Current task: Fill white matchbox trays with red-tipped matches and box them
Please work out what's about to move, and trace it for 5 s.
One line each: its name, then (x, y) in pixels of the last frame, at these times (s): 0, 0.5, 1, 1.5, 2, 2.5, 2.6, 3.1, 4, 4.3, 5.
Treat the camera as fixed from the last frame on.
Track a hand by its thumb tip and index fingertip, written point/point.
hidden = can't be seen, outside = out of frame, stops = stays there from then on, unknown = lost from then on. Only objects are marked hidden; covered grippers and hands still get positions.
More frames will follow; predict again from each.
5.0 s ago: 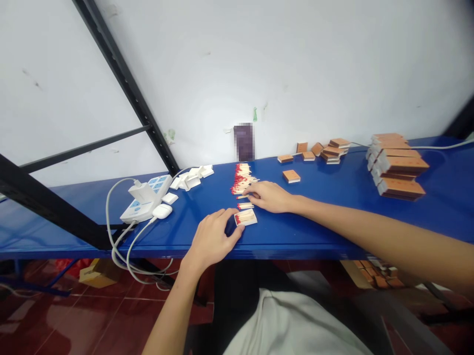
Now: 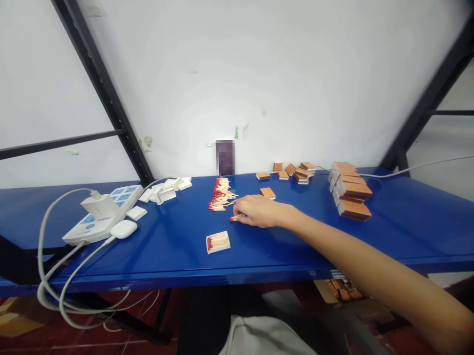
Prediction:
small bunch of red-tipped matches: (237, 218) (232, 216) (232, 216) (229, 218) (223, 223) (221, 222) (218, 225) (216, 240) hidden hidden hidden
right hand: (237, 219)/(239, 221) (234, 215)/(237, 217) (240, 216)/(233, 215) (237, 220)/(231, 218) (230, 225)/(226, 222) (221, 225)/(223, 223) (219, 228)/(220, 227) (216, 243)/(212, 242) (228, 224)/(229, 224) (227, 233)/(228, 227) (234, 233)/(238, 233)

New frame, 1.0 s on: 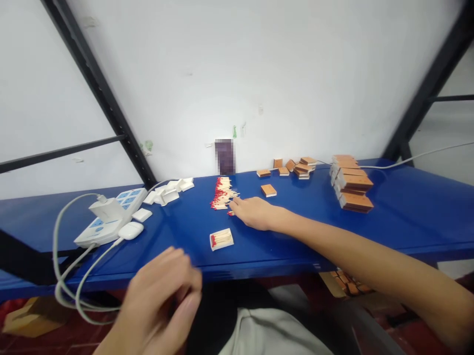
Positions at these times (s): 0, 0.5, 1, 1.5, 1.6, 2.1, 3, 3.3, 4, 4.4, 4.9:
small bunch of red-tipped matches: (234, 213) (231, 216) (225, 220) (223, 220) (221, 222) (219, 237) hidden hidden hidden hidden hidden
few red-tipped matches: hidden hidden hidden hidden hidden hidden (227, 222) (228, 222) (230, 226) (222, 228) (220, 238)
left hand: (203, 278)/(200, 290) (212, 248)/(211, 228) (222, 246)/(217, 235) (220, 245)/(216, 238) (220, 245)/(215, 239) (222, 246)/(215, 240) (219, 243)/(213, 242) (217, 240)/(212, 244) (220, 250)/(215, 242) stops
right hand: (242, 213)/(235, 212) (239, 217)/(233, 215) (232, 222)/(228, 219) (224, 222)/(225, 221) (221, 225)/(222, 224) (219, 240)/(216, 239) (230, 221)/(231, 221) (230, 230)/(231, 224) (237, 230)/(240, 229) (228, 234)/(230, 232) (222, 238)/(221, 240)

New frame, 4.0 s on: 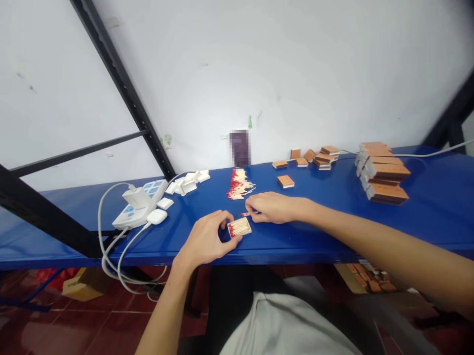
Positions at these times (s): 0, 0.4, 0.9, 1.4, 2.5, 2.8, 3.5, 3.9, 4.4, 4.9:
few red-tipped matches: (247, 214) (240, 216) (238, 225) (239, 227) hidden hidden hidden hidden hidden hidden
left hand: (239, 236)/(233, 228) (239, 235)/(233, 228) (240, 235)/(233, 229) (240, 234)/(232, 230) (240, 235)/(234, 228) (240, 235)/(234, 228) (240, 236)/(234, 226) (239, 235)/(234, 226) (239, 226)/(234, 227) (240, 232)/(234, 227)
right hand: (254, 218)/(257, 218) (246, 221)/(248, 219) (240, 224)/(239, 226) (239, 226)/(236, 230) (238, 225)/(238, 223) (238, 225)/(238, 222) (246, 221)/(237, 221) (244, 216)/(237, 217) (259, 188)/(257, 187) (254, 193)/(251, 193)

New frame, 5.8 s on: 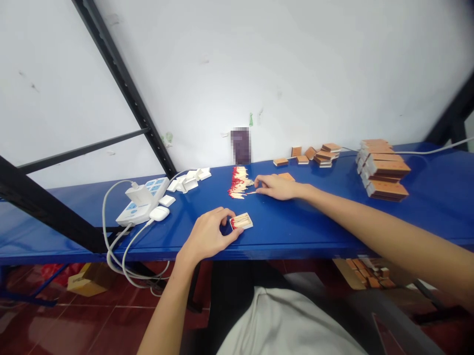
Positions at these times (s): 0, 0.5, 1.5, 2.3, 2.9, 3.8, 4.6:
small bunch of red-tipped matches: (253, 192) (256, 193) (239, 202) stops
right hand: (257, 190)/(256, 190) (260, 191)/(259, 192) (243, 201)/(246, 204) (243, 202)/(241, 206) (243, 202)/(241, 205) (248, 199)/(242, 201) (248, 199)/(239, 200)

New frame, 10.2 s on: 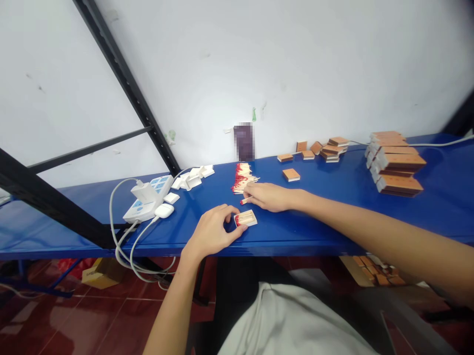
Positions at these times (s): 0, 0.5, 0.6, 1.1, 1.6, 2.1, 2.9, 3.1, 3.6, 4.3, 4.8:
small bunch of red-tipped matches: (247, 201) (247, 203) (247, 203) (247, 203) (247, 203) (248, 202) (240, 213) (240, 213) hidden hidden hidden
right hand: (247, 201)/(247, 201) (247, 203)/(249, 204) (247, 203)/(249, 204) (246, 202)/(249, 204) (246, 204)/(250, 206) (248, 203)/(250, 203) (243, 213)/(243, 215) (242, 214)/(242, 216) (243, 214)/(242, 215) (243, 215)/(246, 215) (242, 216)/(248, 215)

